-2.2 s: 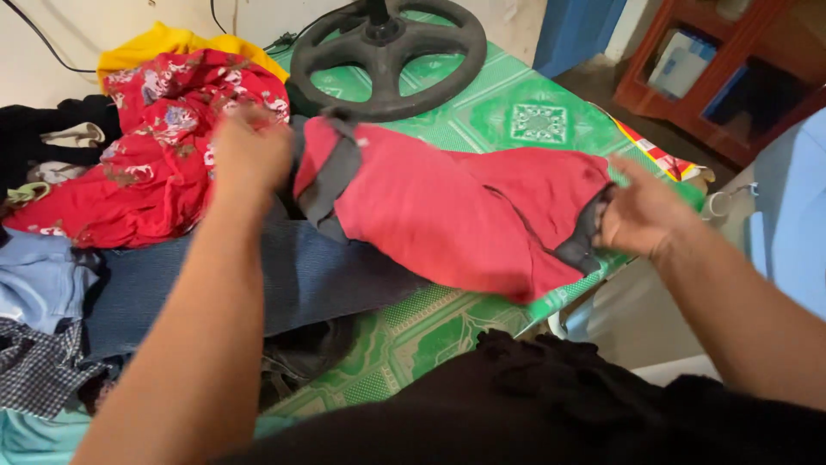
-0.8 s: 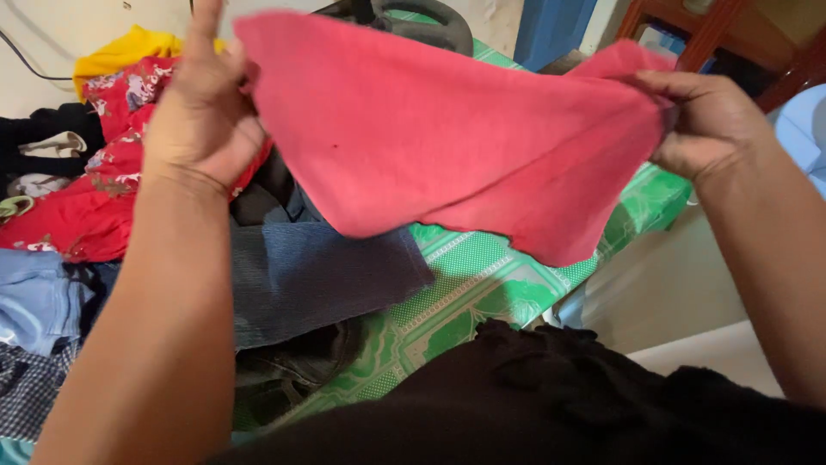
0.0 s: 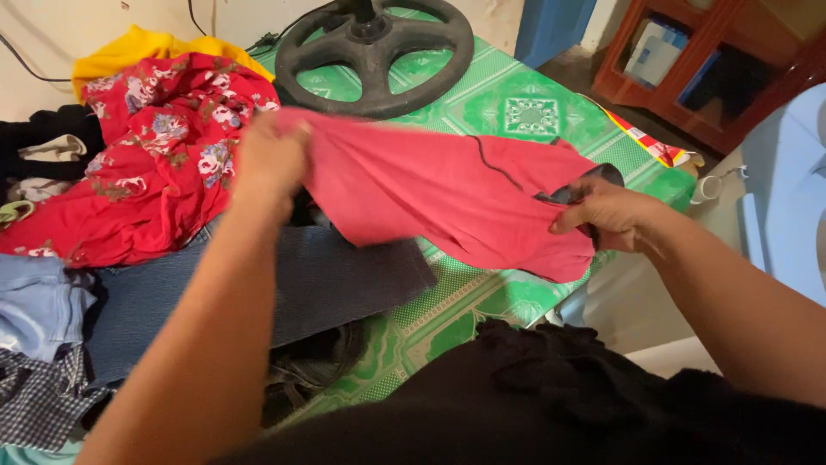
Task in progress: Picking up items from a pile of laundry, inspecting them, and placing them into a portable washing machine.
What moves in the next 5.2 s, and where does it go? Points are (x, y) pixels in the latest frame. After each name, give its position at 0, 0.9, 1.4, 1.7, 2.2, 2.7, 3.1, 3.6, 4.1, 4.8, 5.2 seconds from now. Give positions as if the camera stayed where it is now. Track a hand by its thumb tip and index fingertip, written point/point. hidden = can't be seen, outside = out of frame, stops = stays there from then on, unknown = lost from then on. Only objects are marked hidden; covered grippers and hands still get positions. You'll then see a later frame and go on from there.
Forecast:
pink garment with gray trim: (445, 194) (492, 164) (559, 129) (636, 123) (621, 138) (769, 105) outside outside (805, 254) (805, 254) hidden
left hand: (307, 125)/(303, 121) (450, 240)/(414, 147) (500, 49)/(540, 44) (609, 34)/(654, 31) (627, 63)/(684, 50) (683, 102)/(694, 114) (766, 101)/(779, 98) outside (812, 228)/outside (796, 151)/(810, 82) (643, 162)/(633, 106)
right hand: (553, 225)/(555, 204) (610, 65)/(577, 69) (708, 76)/(602, 105) (764, 74)/(703, 78) (682, 145)/(639, 175) outside outside outside outside outside (681, 107)/(662, 87)

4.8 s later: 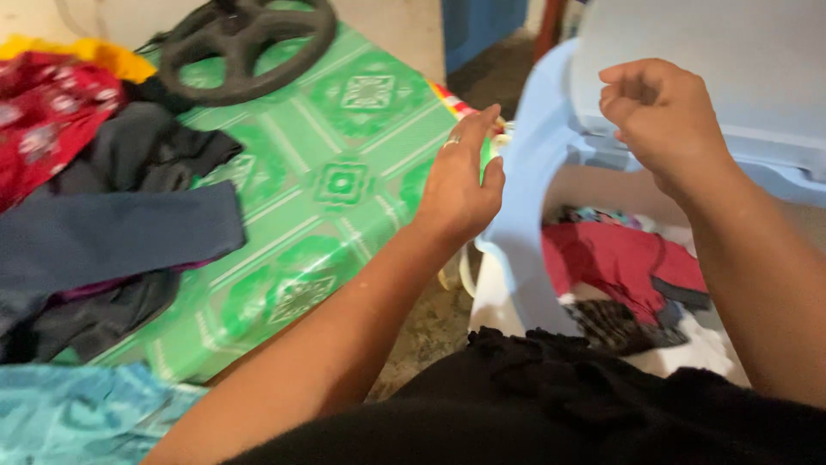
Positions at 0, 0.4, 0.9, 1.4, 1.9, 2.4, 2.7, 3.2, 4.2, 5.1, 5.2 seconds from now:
red floral pants: (45, 114) (45, 114) (45, 114) (92, 136) (57, 153) (201, 172) (218, 178) (227, 188) (233, 186) (200, 170) (204, 167)
left hand: (493, 164)/(492, 105) (349, 170)/(339, 124) (176, 188)/(159, 161) (94, 178)/(86, 174) (75, 166)/(81, 153) (172, 177)/(178, 173) (137, 188)/(100, 163) (105, 179)/(98, 173) (166, 190)/(173, 193) outside outside
right hand: (605, 102)/(603, 85) (409, 124)/(401, 106) (233, 176)/(229, 163) (188, 189)/(190, 186) (152, 130)/(153, 142) (312, 98)/(298, 110) (338, 136)/(343, 120) (278, 185)/(261, 139) (178, 162)/(185, 169) (198, 140)/(186, 120) (222, 114)/(212, 98)

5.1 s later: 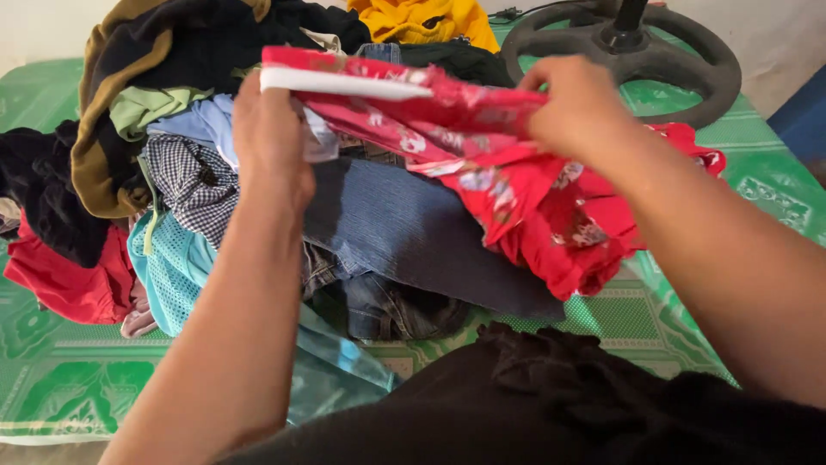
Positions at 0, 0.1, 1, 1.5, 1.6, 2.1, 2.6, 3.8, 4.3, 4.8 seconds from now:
red floral pants: (510, 161) (511, 158) (535, 170) (511, 165) (513, 165) (525, 180) (538, 177) (516, 176) (514, 183) (473, 185)
left hand: (283, 80)/(299, 73) (267, 68)/(284, 64) (482, 146)/(486, 109) (448, 147)/(465, 132) (444, 138)/(456, 128) (483, 173)/(486, 168) (492, 171)/(502, 155) (465, 115)/(491, 89) (461, 122)/(486, 107) (416, 132)/(436, 118)
right hand: (525, 128)/(522, 98) (559, 108)/(556, 85) (540, 72)/(529, 76) (577, 94)/(557, 79) (571, 95)/(551, 81) (559, 112)/(545, 95) (571, 105)/(553, 93) (545, 164)/(534, 139) (533, 169)/(524, 153) (479, 170)/(460, 131)

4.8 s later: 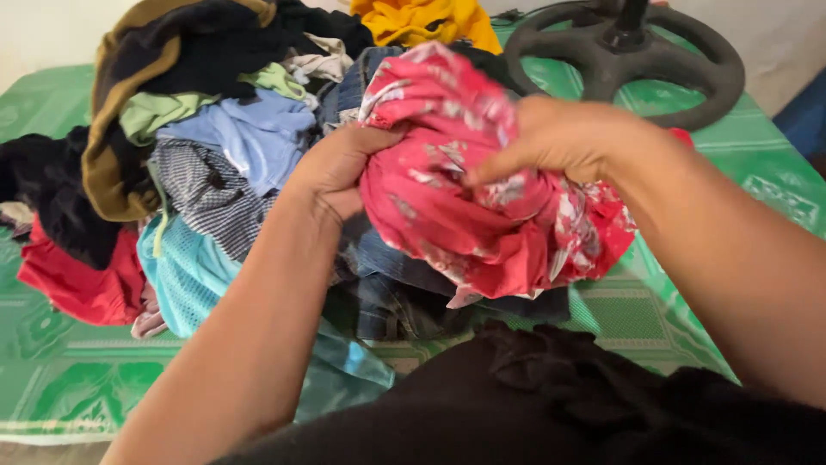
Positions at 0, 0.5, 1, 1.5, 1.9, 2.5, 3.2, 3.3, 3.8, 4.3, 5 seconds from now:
red floral pants: (465, 181) (378, 189) (363, 182) (394, 174) (383, 192) (371, 200) (390, 158) (415, 185) (387, 180) (391, 200) (401, 174)
left hand: (408, 129)/(429, 116) (297, 159)/(314, 133) (286, 174)/(300, 145) (321, 180)/(277, 150) (274, 156)/(291, 146) (263, 139)/(218, 117) (173, 128)/(121, 91) (329, 126)/(260, 61) (234, 61)/(248, 51) (335, 110)/(351, 92) (333, 160)/(336, 137)
right hand: (471, 166)/(452, 129) (379, 149)/(355, 132) (373, 108)/(344, 106) (408, 68)/(372, 50) (383, 145)/(340, 118) (456, 147)/(504, 183) outside (453, 14)/(429, 34) (472, 114)/(486, 107) (441, 161)/(419, 153) (421, 65)/(386, 57)

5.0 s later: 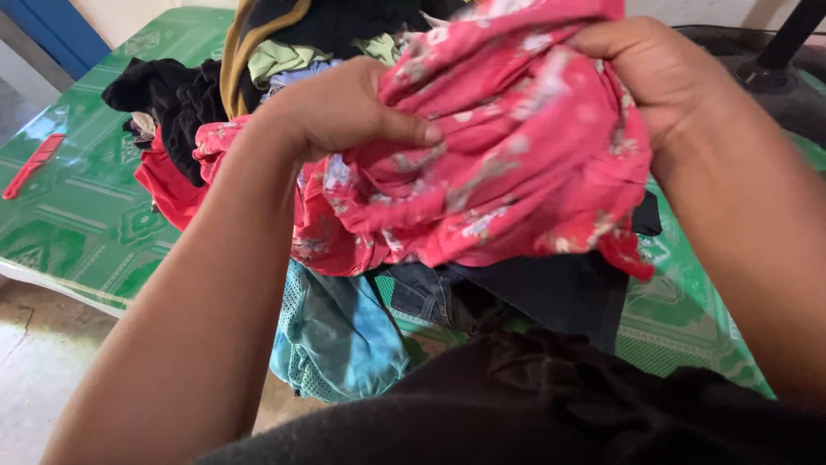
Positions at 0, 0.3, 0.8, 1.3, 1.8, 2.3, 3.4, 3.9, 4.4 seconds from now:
red floral pants: (490, 155) (462, 161) (443, 161) (426, 157) (426, 154) (465, 149) (467, 161) (446, 170) (492, 175)
left hand: (433, 123)/(439, 104) (411, 80)/(426, 59) (399, 86)/(418, 64) (362, 88)/(390, 55) (363, 73)/(387, 43) (398, 136)/(412, 119) (408, 124)/(428, 97) (388, 63)/(409, 49) (472, 84)/(453, 117)
right hand: (547, 52)/(512, 39) (520, 140)/(524, 124) (511, 164)/(530, 127) (494, 165)/(465, 128) (483, 154)/(466, 128) (520, 38)/(488, 28) (528, 99)/(501, 79) (493, 160)/(466, 129) (543, 109)/(510, 75)

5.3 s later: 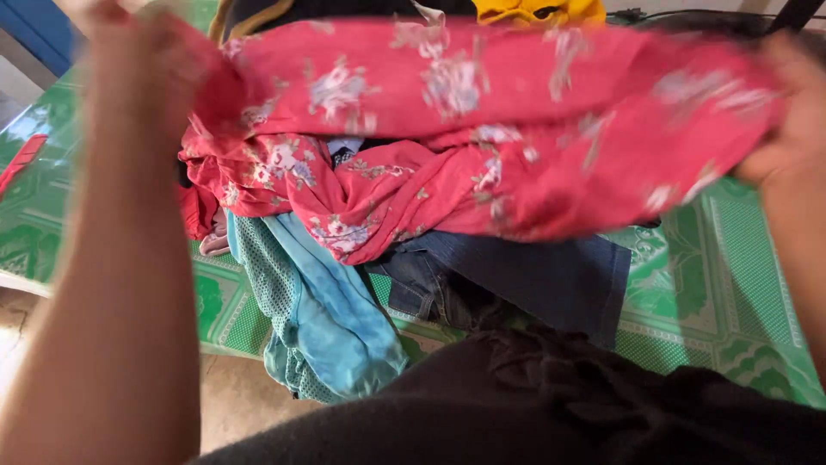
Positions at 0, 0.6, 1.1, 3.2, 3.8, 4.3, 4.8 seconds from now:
red floral pants: (458, 136) (471, 143) (448, 160) (527, 169) (546, 169) (549, 148) (559, 158)
left hand: (146, 3)/(139, 8) (312, 124)/(332, 134) (348, 108)/(331, 98) (486, 102)/(472, 98) outside/(444, 3) (486, 43)/(469, 42) (478, 92)/(474, 85)
right hand: (769, 45)/(706, 49) (735, 101)/(694, 118) (592, 145)/(577, 153) (770, 254)/(753, 319) (607, 268)/(615, 301) (761, 213)/(745, 202) (745, 228)/(736, 227)

